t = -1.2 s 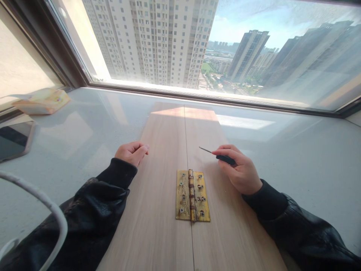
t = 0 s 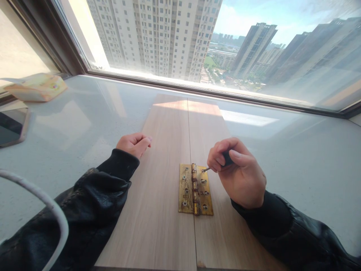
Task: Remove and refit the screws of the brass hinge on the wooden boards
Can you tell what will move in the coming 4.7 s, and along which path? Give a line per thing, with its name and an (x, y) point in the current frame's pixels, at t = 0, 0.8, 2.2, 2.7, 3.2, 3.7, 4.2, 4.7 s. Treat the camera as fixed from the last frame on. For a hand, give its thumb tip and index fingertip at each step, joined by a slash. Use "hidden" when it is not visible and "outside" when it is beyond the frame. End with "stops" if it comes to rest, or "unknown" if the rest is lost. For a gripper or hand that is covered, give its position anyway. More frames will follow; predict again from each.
black-handled screwdriver: (221, 161) (216, 161) (213, 163) (211, 163) (216, 159) (213, 161) stops
right hand: (227, 153)/(222, 154) (214, 143)/(216, 157) (225, 146)/(209, 161) (226, 160)/(211, 155) (238, 141)/(216, 159) (232, 152)/(213, 152) (230, 157)/(212, 160) (232, 142)/(212, 158)

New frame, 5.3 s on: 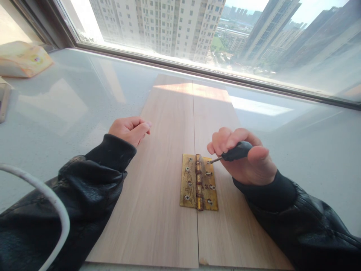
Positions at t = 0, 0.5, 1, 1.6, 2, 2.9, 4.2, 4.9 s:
right hand: (267, 147)/(230, 150) (266, 142)/(232, 154) (261, 131)/(227, 151) (270, 139)/(225, 150) (272, 139)/(231, 150) (273, 124)/(230, 165) (285, 126)/(225, 149) (275, 138)/(232, 150)

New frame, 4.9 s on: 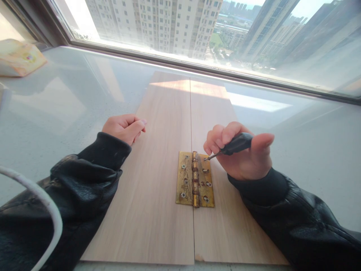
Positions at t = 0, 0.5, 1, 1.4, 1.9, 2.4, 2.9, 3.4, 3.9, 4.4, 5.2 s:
black-handled screwdriver: (229, 148) (232, 144) (230, 143) (231, 142) (229, 141) (223, 153) (217, 158) (222, 150) (219, 151) (220, 154) (215, 156)
right hand: (270, 132)/(227, 146) (288, 114)/(230, 144) (264, 113)/(222, 138) (268, 120)/(230, 142) (268, 109)/(225, 137) (204, 156)/(224, 163) (213, 160)/(214, 162) (218, 155)/(216, 157) (213, 155)/(212, 157) (218, 157)/(220, 161) (208, 158)/(212, 162)

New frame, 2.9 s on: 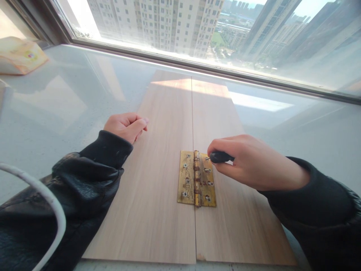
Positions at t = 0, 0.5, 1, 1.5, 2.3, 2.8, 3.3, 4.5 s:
black-handled screwdriver: (218, 157) (224, 150) (221, 151) (222, 153) (216, 155) (220, 138) (217, 136) (245, 157)
small metal screw: (207, 159) (206, 159) (206, 159) (207, 159) (207, 159) (205, 144) stops
right hand: (215, 160)/(215, 162) (220, 155)/(218, 157) (214, 155)/(214, 156) (220, 156)/(221, 160) (209, 158)/(213, 162) (209, 141)/(208, 142) (208, 139)/(204, 137) (262, 124)/(256, 152)

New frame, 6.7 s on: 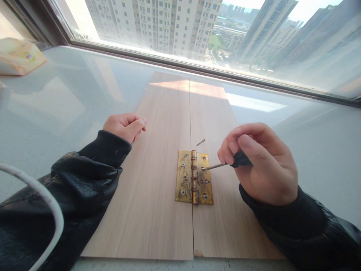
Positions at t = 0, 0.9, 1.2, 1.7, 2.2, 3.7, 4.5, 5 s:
black-handled screwdriver: (232, 161) (240, 163) (245, 171) (241, 162) (244, 169) (241, 167) (241, 170) (239, 168)
right hand: (240, 137)/(238, 140) (261, 131)/(244, 147) (274, 143)/(260, 175) (277, 122)/(260, 162) (276, 156)/(278, 181) (260, 155)/(278, 175) (258, 166)/(276, 179) (259, 139)/(270, 174)

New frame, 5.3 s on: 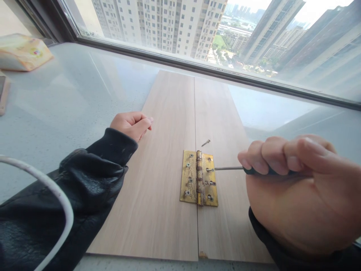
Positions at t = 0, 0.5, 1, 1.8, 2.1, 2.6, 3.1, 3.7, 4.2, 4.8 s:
black-handled screwdriver: (254, 171) (247, 171) (250, 177) (248, 178) (249, 172) (246, 172) (248, 167) (250, 176) (246, 167) (250, 172)
right hand: (279, 140)/(293, 174) (272, 142)/(283, 172) (275, 158)/(293, 187) (263, 159)/(287, 194) (285, 172)/(289, 181) (263, 154)/(276, 181) (276, 147)/(287, 168) (262, 157)/(287, 184) (268, 139)/(283, 168) (300, 205)/(293, 193)

